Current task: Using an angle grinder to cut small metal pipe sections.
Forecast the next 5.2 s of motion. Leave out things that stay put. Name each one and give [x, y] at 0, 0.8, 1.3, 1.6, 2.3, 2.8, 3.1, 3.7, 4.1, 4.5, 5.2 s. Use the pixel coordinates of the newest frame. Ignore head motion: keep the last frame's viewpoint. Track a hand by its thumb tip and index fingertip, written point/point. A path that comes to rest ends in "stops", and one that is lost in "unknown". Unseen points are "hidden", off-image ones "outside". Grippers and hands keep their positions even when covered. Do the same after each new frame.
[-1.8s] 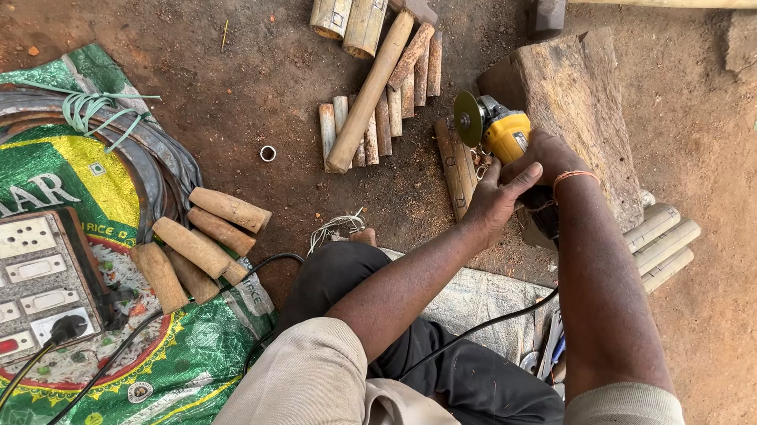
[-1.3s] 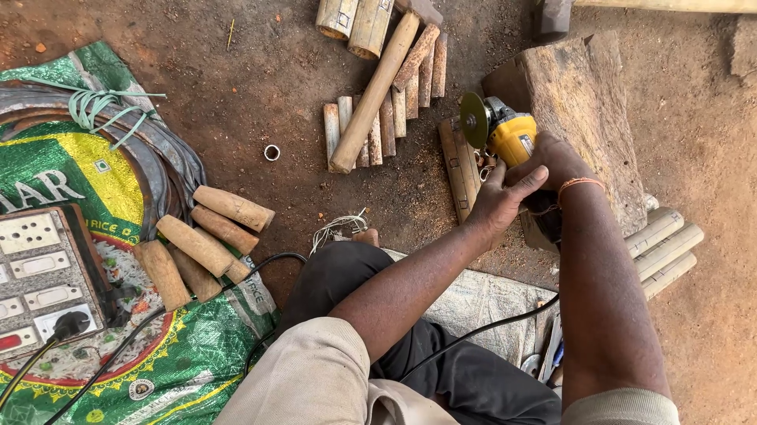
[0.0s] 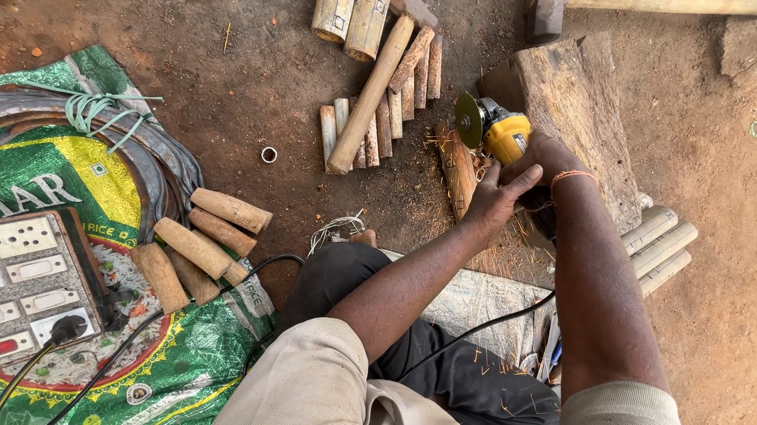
yellow and black angle grinder: [520, 156] [520, 157] [521, 155] [519, 157] [520, 158] [520, 157] [519, 158] [525, 155] [521, 156] [523, 155] [646, 360]
left hand: [535, 172]/[506, 162] [535, 174]/[512, 160] [536, 174]/[514, 161] [536, 176]/[516, 160] [539, 177]/[519, 162] [537, 175]/[518, 160] [539, 175]/[516, 159] [548, 178]/[521, 155] [543, 175]/[517, 160] [543, 174]/[525, 160] [520, 296]/[529, 268]
right hand: [505, 177]/[528, 149] [511, 180]/[530, 152] [509, 180]/[529, 156] [510, 181]/[526, 158] [511, 184]/[527, 163] [513, 181]/[530, 158] [512, 183]/[525, 161] [514, 179]/[542, 152] [512, 179]/[538, 149] [512, 178]/[531, 152] [637, 368]/[628, 328]

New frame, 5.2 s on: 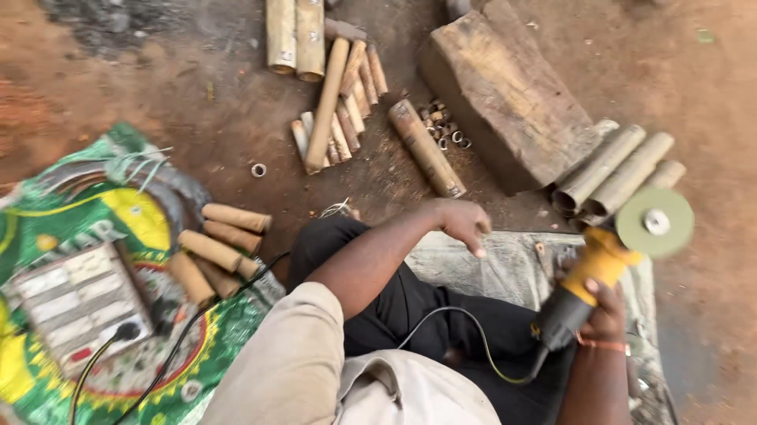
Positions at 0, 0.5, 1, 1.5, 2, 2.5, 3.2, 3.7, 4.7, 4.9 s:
yellow and black angle grinder: [595, 272] [616, 294] [625, 292] [623, 287] [611, 283] [610, 288] [610, 294] [542, 223] [479, 200] [479, 200]
wide beige metal pipe section: [427, 149] [427, 149] [440, 167] [418, 176] [421, 173] [424, 170] [425, 171] [415, 171] stops
left hand: [480, 258]/[486, 233] [426, 214]/[438, 199] [447, 194]/[481, 177] [430, 207]/[454, 200] [433, 211]/[460, 194] [432, 209]/[460, 194] [438, 210]/[472, 186] [534, 232]/[525, 222] [479, 198]/[485, 210] [478, 197]/[485, 209]
right hand: [585, 281]/[574, 251] [619, 303]/[600, 281] [630, 295]/[610, 270] [628, 289]/[607, 267] [617, 287]/[599, 268] [615, 291]/[594, 272] [614, 299]/[593, 279] [527, 233]/[531, 202] [477, 214]/[492, 192] [477, 214]/[493, 192]

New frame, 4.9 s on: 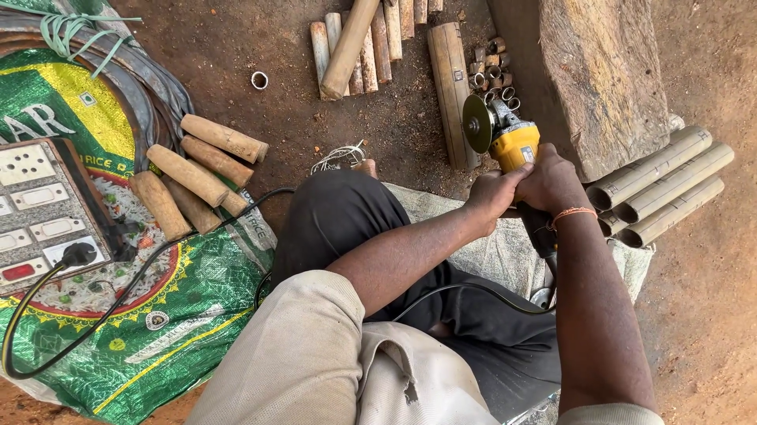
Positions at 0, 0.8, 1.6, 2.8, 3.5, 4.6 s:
left hand: [526, 169]/[522, 181] [527, 166]/[524, 180] [529, 167]/[527, 180] [528, 165]/[530, 181] [532, 164]/[536, 183] [540, 169]/[540, 186]
right hand: [512, 185]/[541, 163] [515, 185]/[544, 163] [521, 184]/[551, 161] [521, 182]/[552, 159] [525, 185]/[554, 161] [537, 180]/[556, 164]

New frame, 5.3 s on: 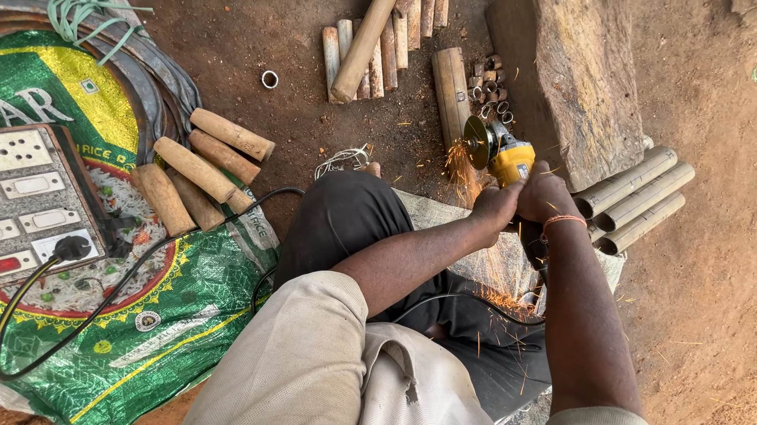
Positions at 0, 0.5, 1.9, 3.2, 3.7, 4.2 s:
yellow and black angle grinder: [519, 181] [592, 244] outside [527, 176] stops
left hand: [521, 183]/[522, 199] [583, 259]/[578, 240] [499, 322]/[492, 292] [526, 177]/[526, 188] stops
right hand: [514, 199]/[539, 179] [574, 243]/[585, 222] outside/[633, 424] [513, 197]/[544, 172] [511, 196]/[547, 168] [512, 196]/[547, 165]

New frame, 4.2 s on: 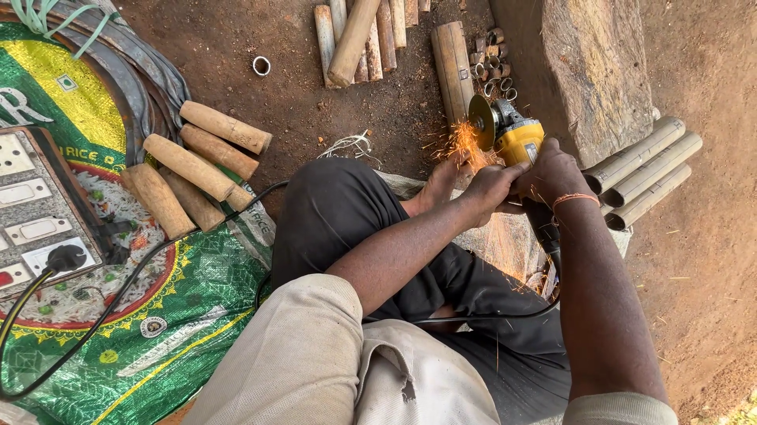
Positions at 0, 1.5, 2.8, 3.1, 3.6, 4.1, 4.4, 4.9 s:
yellow and black angle grinder: [528, 163] [539, 139] [534, 129] [532, 127] [530, 126] [532, 126] [538, 129] [611, 202]
left hand: [525, 164]/[526, 179] [538, 147]/[534, 162] [527, 128]/[531, 148] [527, 130]/[531, 148] [525, 127]/[531, 149] [527, 127]/[535, 148] [530, 128]/[533, 149] [533, 185]/[517, 169]
right hand: [510, 189]/[548, 155] [532, 162]/[558, 123] [516, 161]/[551, 119] [516, 164]/[555, 113] [515, 161]/[551, 121] [519, 157]/[550, 119] [527, 155]/[542, 141] [583, 212]/[603, 187]

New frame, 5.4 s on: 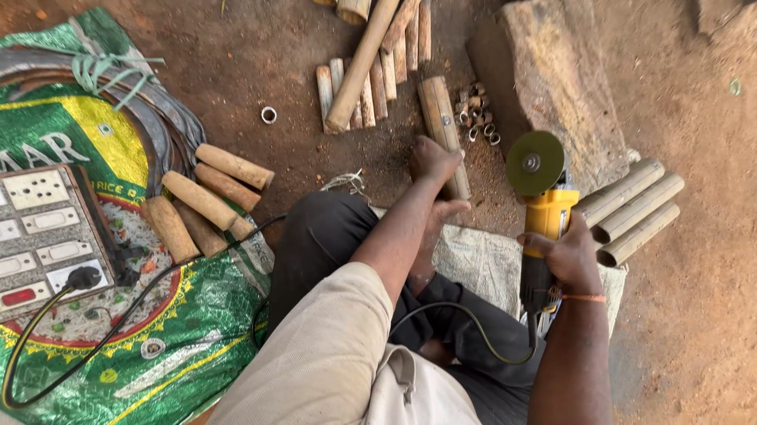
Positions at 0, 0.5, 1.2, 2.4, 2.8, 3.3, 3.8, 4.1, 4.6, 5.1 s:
yellow and black angle grinder: [544, 227] [540, 218] [524, 176] [510, 171] [512, 170] [511, 167] [510, 169] stops
left hand: [463, 152]/[434, 146] [456, 142]/[427, 136] [518, 192]/[511, 189] [506, 175]/[502, 175] [504, 173]/[503, 176] [503, 172]/[502, 175] [502, 174]/[503, 176] [501, 175]/[503, 178] [499, 176]/[505, 178] [515, 182]/[513, 177]
right hand: [521, 241]/[546, 219] [517, 232]/[547, 207] [509, 196]/[539, 170] [504, 196]/[527, 166] [509, 198]/[530, 162] [507, 196]/[530, 161] [507, 197]/[530, 163] [503, 195]/[531, 161] [502, 194]/[533, 161] [496, 196]/[526, 161]

